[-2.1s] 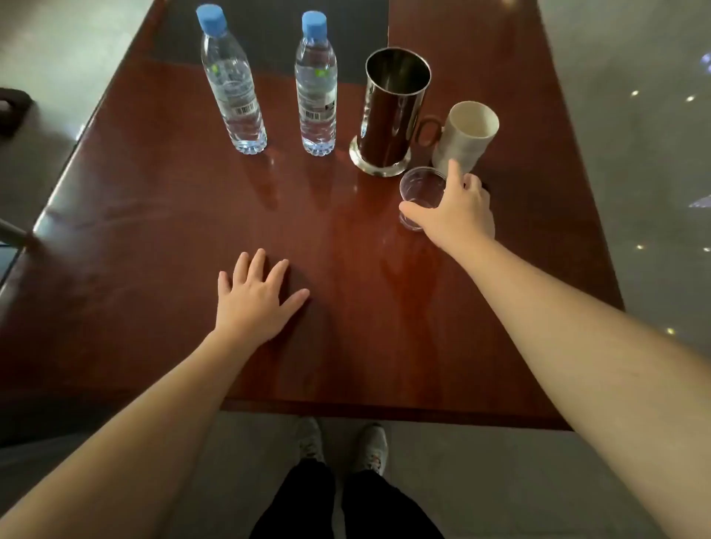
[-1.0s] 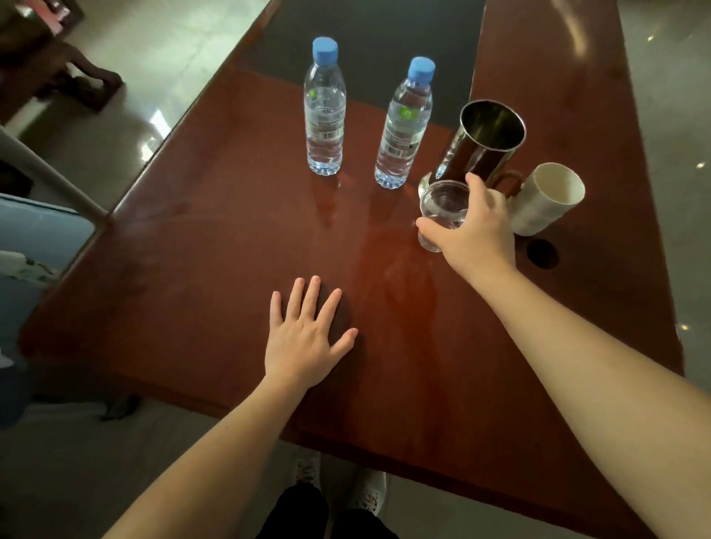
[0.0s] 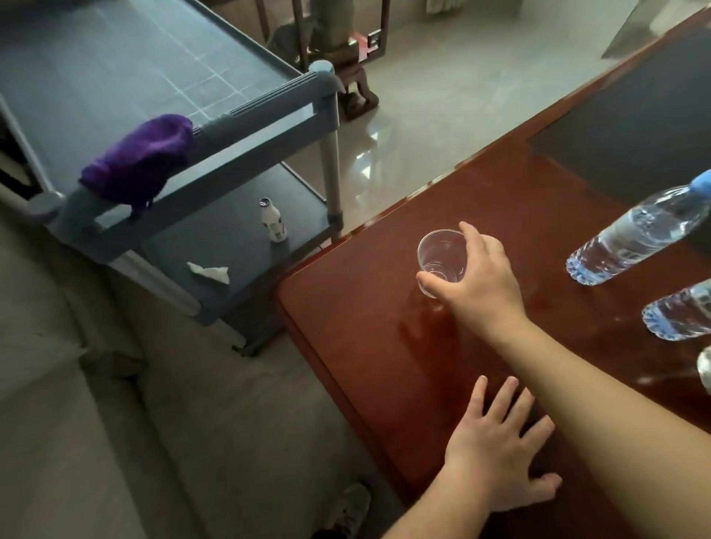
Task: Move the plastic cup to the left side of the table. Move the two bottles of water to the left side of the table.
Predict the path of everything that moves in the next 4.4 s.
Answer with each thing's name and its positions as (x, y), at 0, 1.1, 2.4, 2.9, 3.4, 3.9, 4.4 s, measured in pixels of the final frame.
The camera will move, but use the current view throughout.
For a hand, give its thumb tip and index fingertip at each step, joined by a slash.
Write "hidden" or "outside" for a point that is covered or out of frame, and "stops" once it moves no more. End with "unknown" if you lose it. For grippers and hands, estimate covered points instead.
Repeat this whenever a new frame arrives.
clear plastic cup: (441, 262) (426, 261) stops
water bottle with blue cap: (633, 235) (633, 235) (633, 235) (633, 235) (643, 230) (627, 215) (510, 167)
water bottle with blue cap: (683, 311) (683, 311) (683, 311) (683, 311) outside outside (640, 210)
left hand: (554, 472)/(545, 406) (558, 473)/(549, 406) outside outside/(631, 171) (702, 231)/(659, 194) (691, 209)/(648, 177) (572, 146)/(522, 126)
right hand: (421, 274)/(463, 222) (465, 272)/(504, 230) outside outside outside outside (650, 176)/(694, 188)

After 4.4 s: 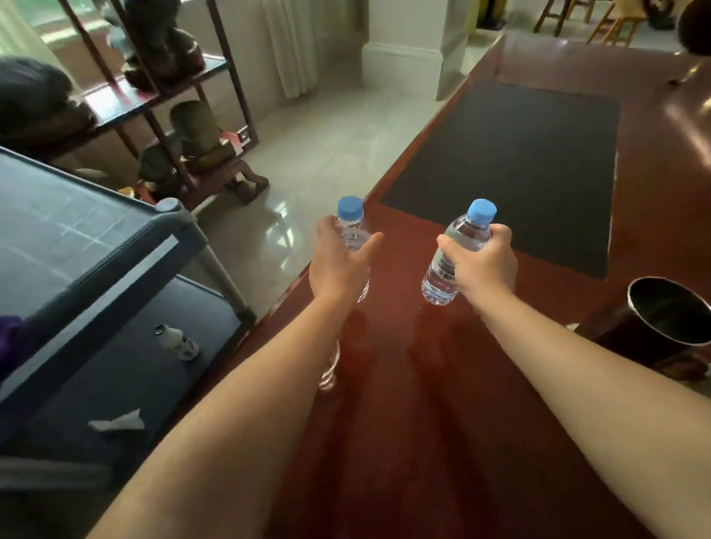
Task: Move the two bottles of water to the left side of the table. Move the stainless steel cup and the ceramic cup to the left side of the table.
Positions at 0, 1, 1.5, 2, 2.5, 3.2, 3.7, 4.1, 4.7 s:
water bottle with blue cap: (353, 247) (138, 393) (150, 406) (157, 409) (161, 413) (166, 398) stops
water bottle with blue cap: (457, 253) (233, 304) (225, 329) (221, 348) (219, 349) (214, 344) stops
left hand: (378, 230)/(340, 222) (156, 363)/(98, 368) (171, 377)/(111, 381) (180, 383)/(122, 385) (196, 383)/(107, 376) (316, 275)/(280, 239) (556, 282)/(524, 241) (697, 323)/(642, 268) (693, 356)/(603, 267)
right hand: (443, 234)/(477, 232) (197, 303)/(233, 274) (187, 333)/(221, 298) (183, 360)/(215, 322) (180, 373)/(214, 320) (348, 283)/(364, 243) (603, 285)/(626, 256) outside outside

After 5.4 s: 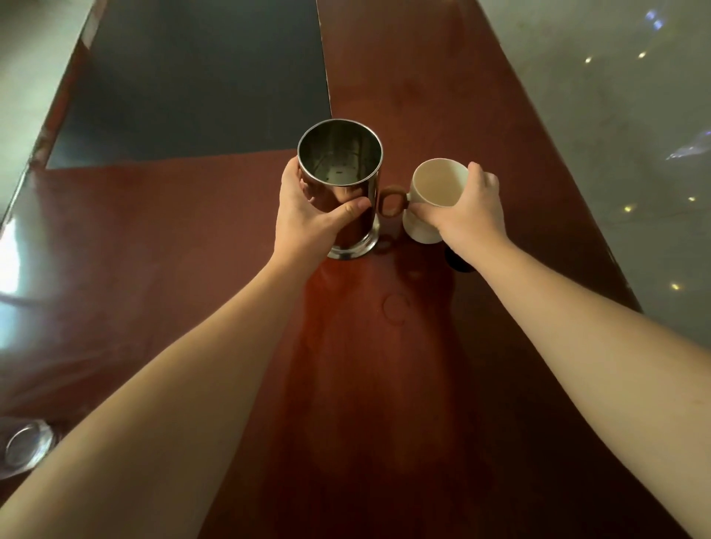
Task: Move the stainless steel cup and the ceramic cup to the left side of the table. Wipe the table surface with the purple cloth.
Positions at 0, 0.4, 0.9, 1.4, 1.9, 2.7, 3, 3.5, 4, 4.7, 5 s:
stainless steel cup: (342, 187) (316, 170) (109, 178) outside outside outside outside stops
white ceramic mug with brown handle: (435, 199) (438, 186) (376, 170) (145, 184) outside outside outside outside outside stops
left hand: (370, 201)/(316, 154) (346, 182)/(287, 132) (143, 183)/(45, 136) outside outside outside outside outside outside unknown
right hand: (409, 200)/(471, 161) (411, 189)/(469, 149) (345, 178)/(400, 117) (103, 207)/(151, 124) outside outside outside outside outside unknown

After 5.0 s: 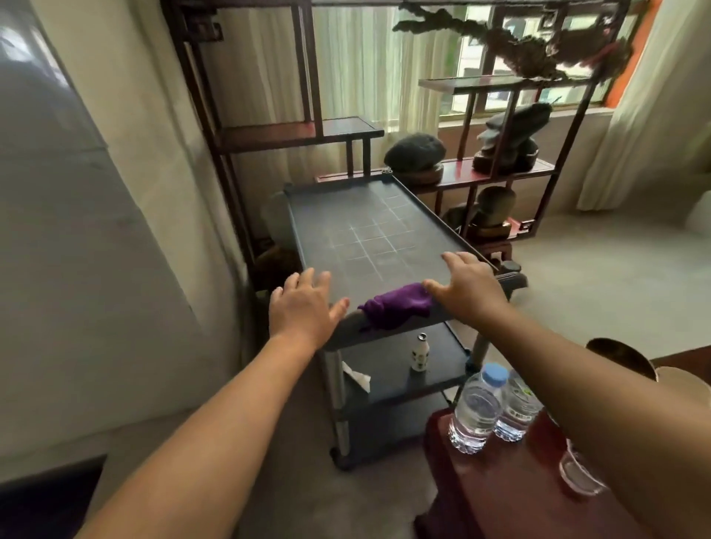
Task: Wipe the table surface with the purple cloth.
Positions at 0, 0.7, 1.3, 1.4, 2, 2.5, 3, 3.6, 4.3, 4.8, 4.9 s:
purple cloth: (397, 306) (385, 312) (436, 251) (475, 252) outside hidden hidden hidden hidden outside outside
left hand: (346, 296)/(324, 269) (387, 322)/(379, 291) (432, 244)/(430, 231) (468, 244)/(467, 229) outside unknown
right hand: (421, 281)/(444, 250) (389, 320)/(379, 288) (434, 249)/(434, 234) (473, 248)/(471, 233) outside unknown

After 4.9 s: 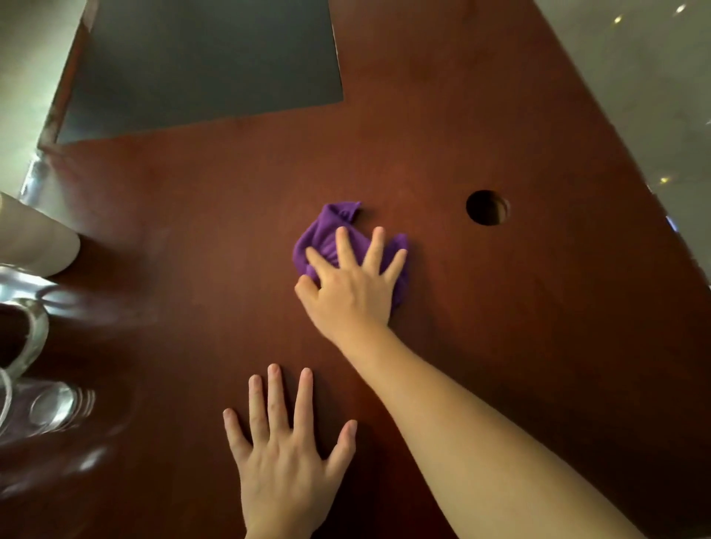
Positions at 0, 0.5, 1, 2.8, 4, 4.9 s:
purple cloth: (347, 249) (450, 259) (551, 255) hidden hidden hidden
right hand: (303, 278)/(311, 250) (418, 303)/(437, 265) (497, 259)/(534, 242) unknown

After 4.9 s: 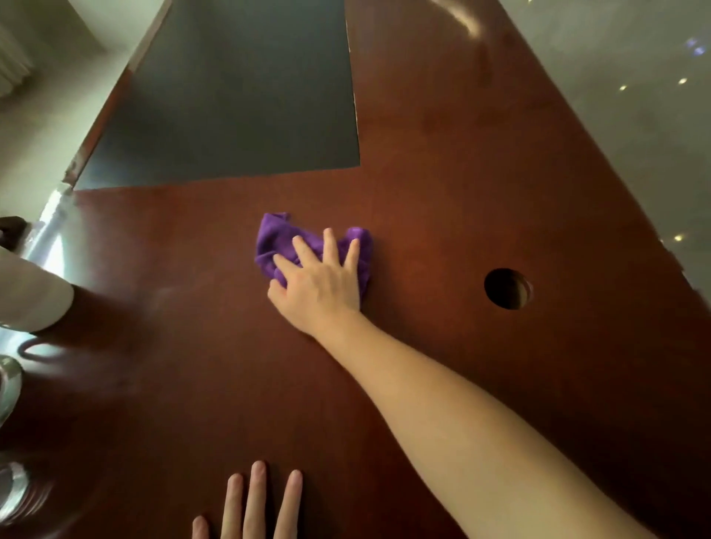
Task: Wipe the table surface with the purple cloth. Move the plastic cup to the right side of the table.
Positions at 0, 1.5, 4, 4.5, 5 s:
clear plastic cup: (9, 491) (9, 491) outside outside (215, 315)
purple cloth: hidden (405, 338) hidden hidden outside

